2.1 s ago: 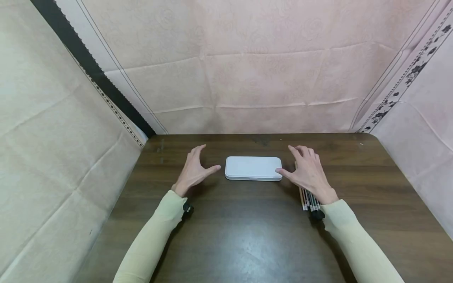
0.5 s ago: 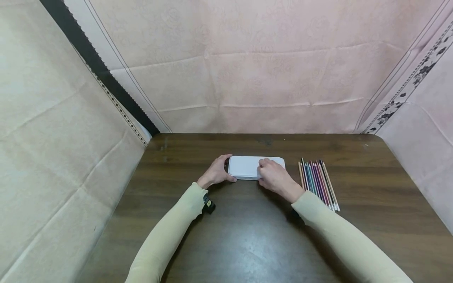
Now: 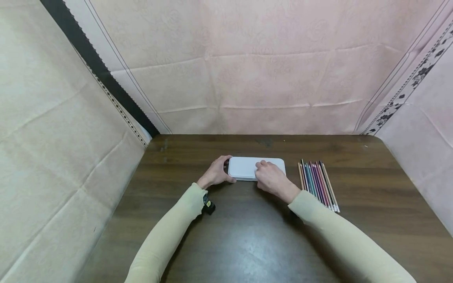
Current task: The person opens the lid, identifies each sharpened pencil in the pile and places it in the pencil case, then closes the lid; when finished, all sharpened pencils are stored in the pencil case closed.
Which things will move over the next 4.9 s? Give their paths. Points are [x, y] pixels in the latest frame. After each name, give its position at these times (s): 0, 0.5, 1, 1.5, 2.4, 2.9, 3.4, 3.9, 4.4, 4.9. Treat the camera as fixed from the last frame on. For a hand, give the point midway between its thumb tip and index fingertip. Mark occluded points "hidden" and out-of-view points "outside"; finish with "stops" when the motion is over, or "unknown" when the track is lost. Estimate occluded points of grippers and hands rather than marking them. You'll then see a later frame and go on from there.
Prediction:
right hand: [259, 178] [258, 177] [262, 171] [275, 159] [281, 144] [281, 143] [280, 144] [284, 146] [299, 158] [317, 172]

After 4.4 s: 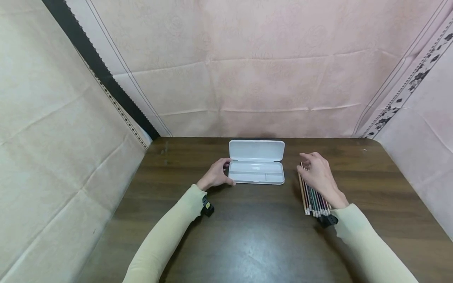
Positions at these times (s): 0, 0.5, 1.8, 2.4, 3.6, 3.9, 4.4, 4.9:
yellow pencil: hidden hidden [337, 189] [337, 189] [289, 166] [278, 165] [264, 165] [257, 168]
right hand: [298, 161] [317, 175] [334, 193] [337, 193] [296, 170] [285, 167] [270, 166] [262, 168]

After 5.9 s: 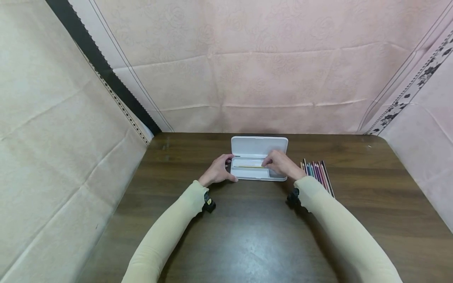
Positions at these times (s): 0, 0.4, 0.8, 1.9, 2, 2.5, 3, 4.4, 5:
yellow pencil: [330, 188] [330, 188] [330, 188] [330, 188] [330, 188] [330, 188] [330, 187] [333, 186] [325, 176]
right hand: [262, 167] [263, 164] [269, 160] [318, 172] [321, 176] [328, 191] [329, 192] [330, 194] [324, 184]

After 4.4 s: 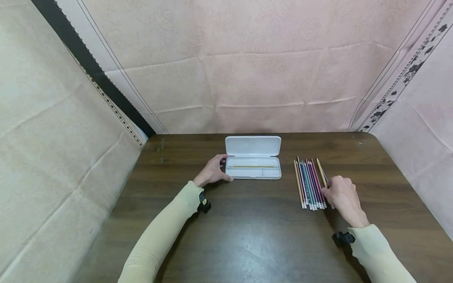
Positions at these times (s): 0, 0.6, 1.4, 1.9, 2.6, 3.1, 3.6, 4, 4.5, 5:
yellow pencil: [325, 182] [317, 173] [277, 162] [264, 162] [256, 164] stops
right hand: [322, 191] [316, 180] [286, 168] [269, 163] [258, 164] [257, 164] [257, 165] [257, 165] [260, 161] [275, 160]

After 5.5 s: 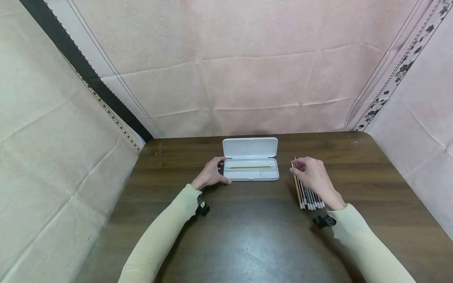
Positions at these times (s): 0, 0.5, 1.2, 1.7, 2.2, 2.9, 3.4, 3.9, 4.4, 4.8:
pink pencil: [312, 178] [312, 178] [312, 178] [315, 183] [316, 182] [315, 182] [316, 181] [309, 173] [294, 167] [279, 164]
right hand: [290, 167] [304, 175] [312, 187] [315, 188] [318, 194] [316, 194] [315, 189] [311, 181] [301, 174] [287, 169]

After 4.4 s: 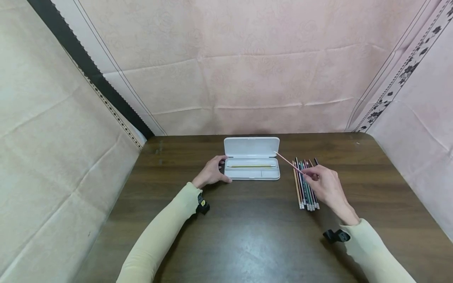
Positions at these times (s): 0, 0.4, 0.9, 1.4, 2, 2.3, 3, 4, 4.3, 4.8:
pink pencil: [295, 167] [280, 164] [264, 163] [256, 162] stops
right hand: [302, 175] [288, 169] [271, 164] [262, 162] [257, 163] [257, 164] [256, 164] [269, 157] [279, 159] [298, 170]

